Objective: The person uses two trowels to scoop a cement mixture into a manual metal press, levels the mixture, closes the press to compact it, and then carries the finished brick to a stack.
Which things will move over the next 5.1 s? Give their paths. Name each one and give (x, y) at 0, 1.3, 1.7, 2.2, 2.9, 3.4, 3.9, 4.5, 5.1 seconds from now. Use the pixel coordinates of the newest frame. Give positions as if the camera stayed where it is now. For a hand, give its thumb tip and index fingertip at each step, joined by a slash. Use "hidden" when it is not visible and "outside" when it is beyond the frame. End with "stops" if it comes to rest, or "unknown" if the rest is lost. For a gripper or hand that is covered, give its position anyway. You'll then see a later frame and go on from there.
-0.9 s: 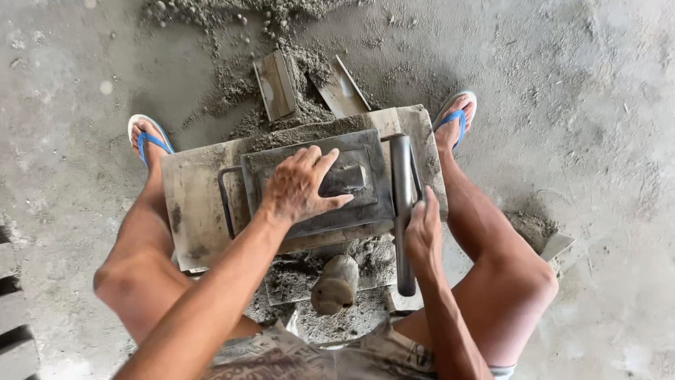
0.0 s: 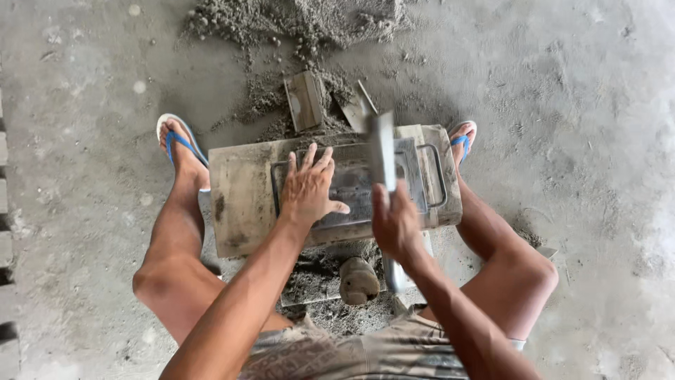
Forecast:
steel pipe: (386, 201) (385, 217) (398, 206) (379, 226) (388, 223) (458, 201) (440, 182) stops
metal brick mold with handles: (356, 185) (356, 192) (360, 179) (358, 188) (359, 190) (365, 180) (359, 186) (363, 187) (375, 280)
dark metal press lid: (356, 185) (352, 190) (357, 179) (356, 188) (358, 189) (362, 181) (362, 181) (364, 186) (373, 291)
left hand: (347, 218)/(332, 170) (344, 221)/(328, 172) (346, 216)/(331, 167) (343, 219)/(329, 172) (348, 216)/(332, 170) (304, 157)/(288, 149) (286, 158)/(284, 170) (284, 185)/(290, 198) (306, 227)/(302, 245)
right hand: (384, 190)/(380, 200) (383, 198)/(379, 216) (387, 190)/(384, 214) (376, 198)/(376, 213) (379, 199)/(378, 223) (457, 178)/(446, 204) (454, 196)/(459, 203) (415, 131)/(411, 134) (463, 265)/(451, 274)

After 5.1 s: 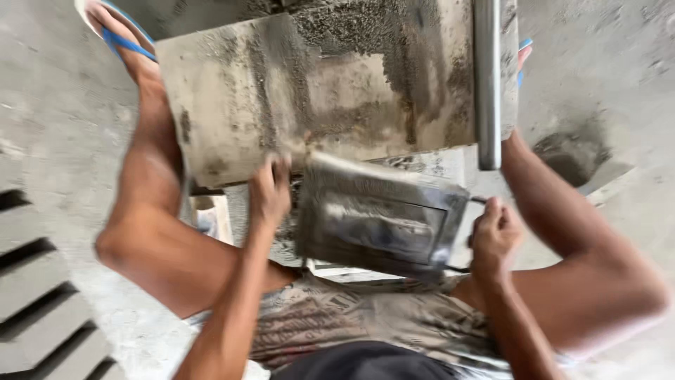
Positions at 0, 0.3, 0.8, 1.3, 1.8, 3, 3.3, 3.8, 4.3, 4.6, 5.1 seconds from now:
metal brick mold with handles: (380, 217) (391, 231) (378, 192) (389, 179) (389, 179) (389, 179) hidden hidden hidden hidden hidden
dark metal press lid: (378, 230) (389, 248) (379, 254) (399, 235) (314, 146) (209, 113) (209, 113) hidden hidden hidden hidden
fresh cement brick: hidden hidden (384, 210) (384, 210) (384, 210) (385, 218) (378, 189) hidden hidden hidden hidden
left hand: (287, 157)/(288, 178) (289, 204)/(298, 223) (305, 195)/(307, 197) (418, 273)/(403, 225) (326, 174)/(292, 149) (305, 193)/(328, 199) (279, 159)/(311, 166) unknown
right hand: (500, 200)/(481, 211) (500, 188)/(478, 199) (455, 188)/(457, 186) (466, 270)/(473, 231) (354, 164)/(335, 116) (449, 199)/(423, 203) (429, 170)/(428, 157) unknown

